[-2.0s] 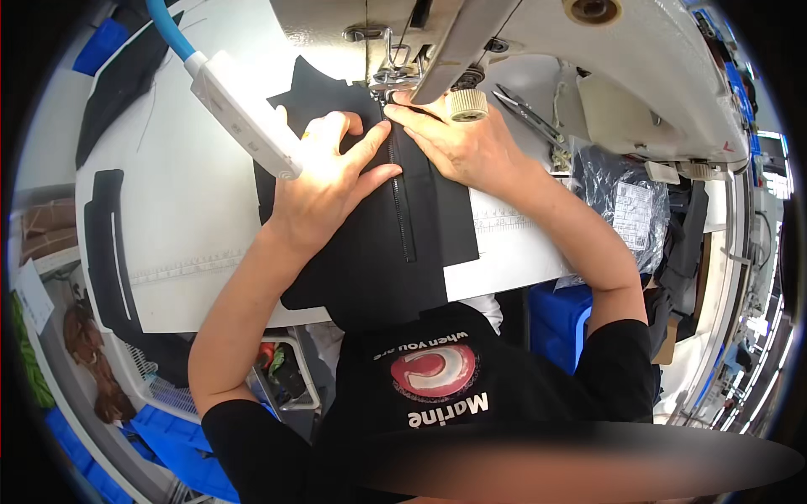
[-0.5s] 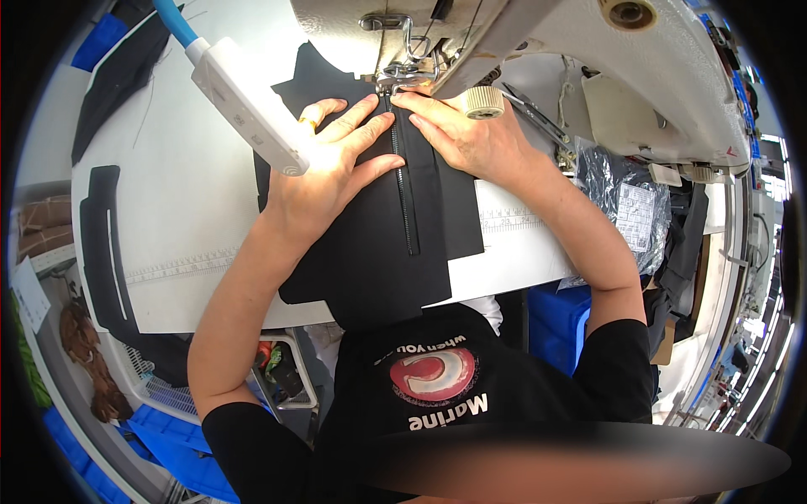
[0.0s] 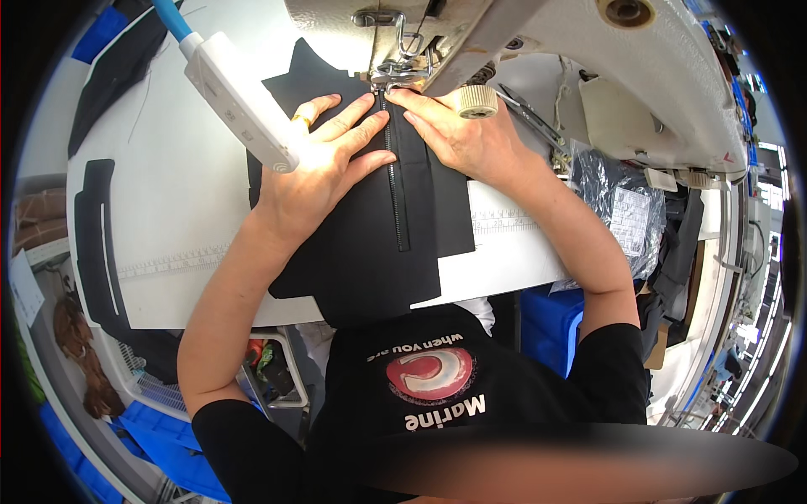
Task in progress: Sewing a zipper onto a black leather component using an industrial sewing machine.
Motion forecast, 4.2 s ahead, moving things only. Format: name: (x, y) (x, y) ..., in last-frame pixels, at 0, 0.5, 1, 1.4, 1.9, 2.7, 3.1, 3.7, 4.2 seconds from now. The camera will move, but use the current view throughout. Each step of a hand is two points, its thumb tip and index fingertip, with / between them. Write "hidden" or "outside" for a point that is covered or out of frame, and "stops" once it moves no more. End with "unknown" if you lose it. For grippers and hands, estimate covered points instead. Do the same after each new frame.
black leather panel with zipper: (372, 199) (369, 198) (369, 194) (369, 193) (358, 179) (348, 155) (351, 147) (359, 175) (361, 180)
left hand: (381, 156)/(379, 112) (379, 155)/(376, 111) (382, 152)/(377, 110) (379, 146)/(379, 105) (393, 279)/(386, 229) (369, 198)/(357, 187) (367, 205)/(349, 181) (376, 276)/(395, 244) (389, 286)/(393, 253)
right hand: (409, 114)/(389, 93) (409, 116)/(392, 88) (425, 117)/(422, 113) (434, 119)/(413, 100) (433, 259)/(417, 243) (414, 247)/(396, 233) (424, 250)/(410, 239) (412, 295)/(408, 271) (410, 302)/(409, 284)

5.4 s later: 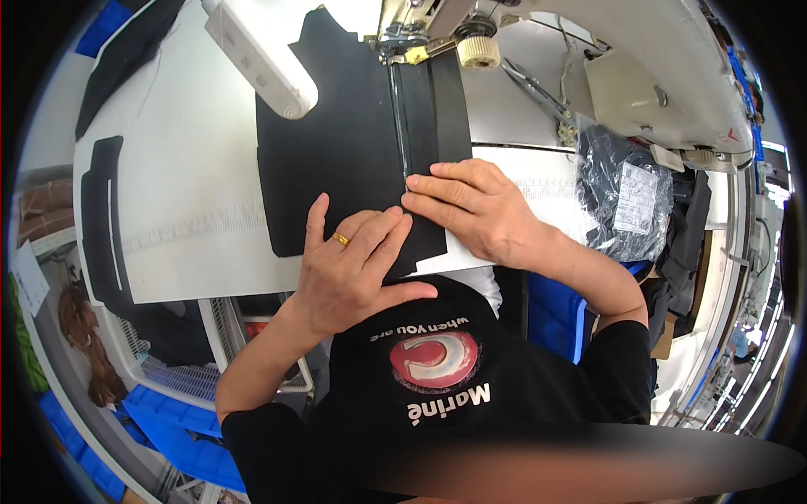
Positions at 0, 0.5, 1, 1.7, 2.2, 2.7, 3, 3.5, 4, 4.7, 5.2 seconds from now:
black leather panel with zipper: (366, 149) (380, 164) (378, 160) (377, 144) (375, 114) (371, 92) (367, 78) (362, 66) stops
left hand: (417, 277)/(401, 223) (378, 143)/(378, 115) (381, 136)/(381, 103) (385, 135)/(388, 97) (381, 116)/(384, 86) (377, 118)/(385, 84) (386, 135)/(385, 97) (391, 124)/(389, 81) (388, 117)/(387, 82) (387, 128)/(388, 90) (396, 137)/(394, 94)
right hand: (444, 218)/(415, 196) (444, 222)/(411, 204) (439, 217)/(411, 193) (432, 188)/(410, 168) (424, 162)/(402, 137) (420, 143)/(400, 109) (419, 131)/(399, 95) (417, 119)/(408, 93) (445, 70)/(443, 85) (430, 86)/(427, 80) (434, 106)/(424, 99)

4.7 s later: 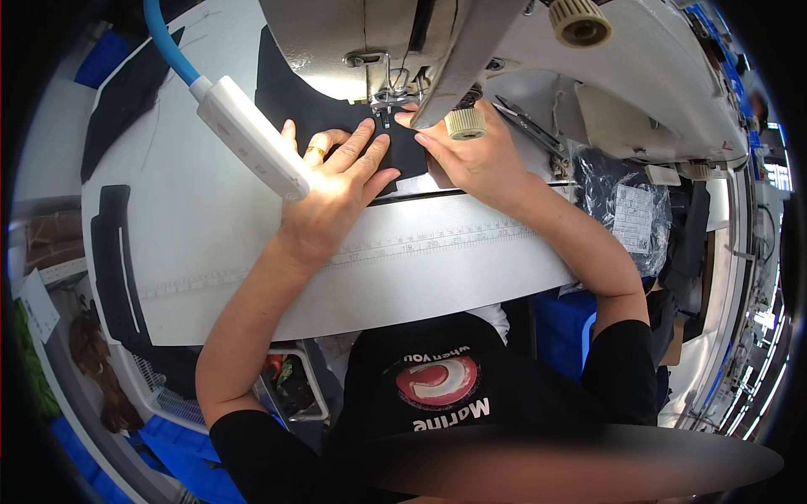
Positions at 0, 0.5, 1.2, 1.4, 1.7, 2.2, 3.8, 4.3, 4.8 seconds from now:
black leather panel with zipper: (353, 113) (352, 116) (340, 112) (338, 112) (337, 110) (335, 108) (343, 133) (363, 123) (463, 128)
left hand: (385, 175)/(384, 138) (394, 184)/(389, 142) (391, 173)/(382, 136) (389, 169)/(376, 134) (390, 166)/(375, 131) (389, 167)/(382, 124) (471, 115)/(459, 78) (438, 153)/(461, 111) (401, 185)/(428, 156)
right hand: (424, 133)/(420, 126) (429, 149)/(419, 143) (676, 176)/(705, 138) unknown

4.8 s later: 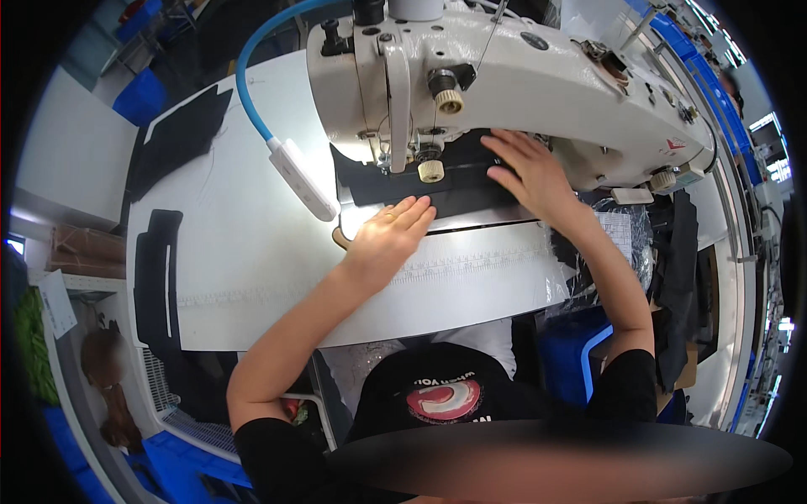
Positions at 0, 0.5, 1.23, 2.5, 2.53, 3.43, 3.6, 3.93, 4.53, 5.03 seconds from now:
black leather panel with zipper: (454, 183) (453, 192) (460, 177) (439, 206) (439, 205) (445, 199) (446, 199) (465, 196) (463, 173) (461, 168)
left hand: (408, 232)/(429, 208) (361, 202)/(370, 182) (372, 204)/(385, 188) (367, 237)/(380, 218) (372, 230)/(383, 209) (385, 215)/(382, 207) (389, 216)/(392, 206) (380, 233)/(398, 217) (372, 201)/(386, 183) (373, 204)/(383, 188)
right hand: (493, 173)/(490, 141) (664, 172)/(673, 152) (719, 137)/(714, 131) (472, 303)/(466, 271) (464, 308)/(454, 279) (413, 272)/(401, 232) (416, 322)/(388, 297) (496, 159)/(495, 157) (479, 112)/(485, 99) (717, 112)/(714, 114)

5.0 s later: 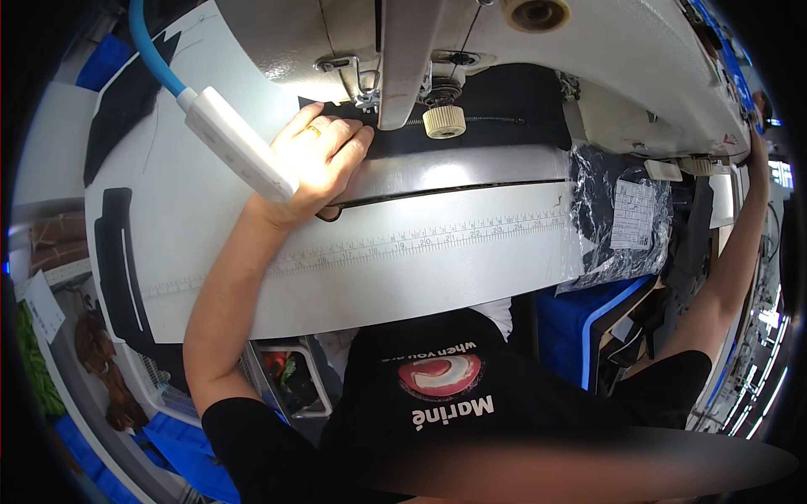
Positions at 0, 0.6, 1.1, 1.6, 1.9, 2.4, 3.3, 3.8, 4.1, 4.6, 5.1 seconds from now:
black leather panel with zipper: (469, 107) (473, 108) (462, 107) (461, 105) (461, 104) (463, 104) (470, 105) (474, 105) (476, 104) (483, 103) (481, 94)
left hand: (352, 150)/(365, 131) (353, 141)/(365, 122) (350, 145)/(362, 122) (348, 143)/(363, 122) (348, 143)/(361, 125) (350, 144)/(364, 121) (350, 160)/(366, 129) (358, 152)/(367, 131) (358, 154)/(367, 131) (357, 150)/(369, 126) (347, 135)/(366, 115)
right hand: (752, 110)/(747, 108) (754, 132)/(746, 124) (751, 124)/(741, 116) (752, 137)/(745, 126) (751, 138)/(744, 130) (751, 142)/(745, 133) (469, 149)/(450, 130) (422, 142)/(414, 132) (420, 138)/(409, 129) (420, 143)/(413, 135) (420, 138)/(416, 130)

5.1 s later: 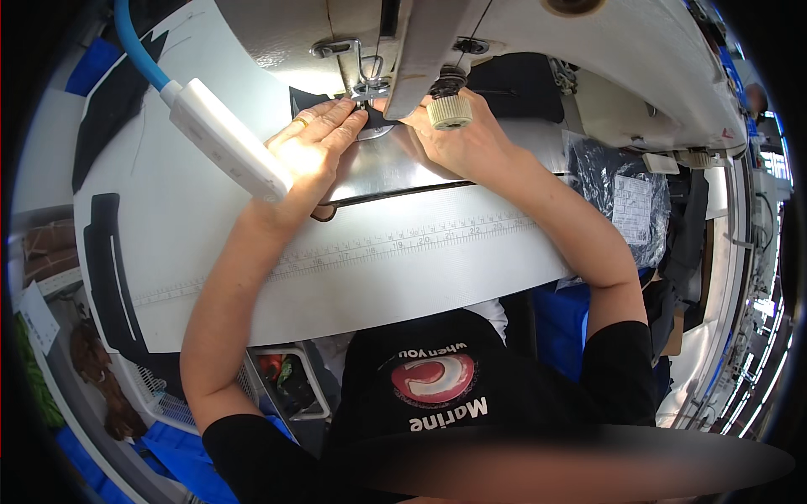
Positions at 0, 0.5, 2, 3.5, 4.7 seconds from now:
black leather panel with zipper: (477, 88) (471, 89) (432, 208) (434, 204) (435, 202)
left hand: (339, 131)/(358, 110) (341, 131)/(355, 109) (366, 181)/(368, 133) (374, 182)/(372, 132) (373, 177)/(369, 127)
right hand: (414, 133)/(410, 125) (529, 103)/(511, 77) (390, 161)/(393, 125) (742, 105)/(734, 110) unknown

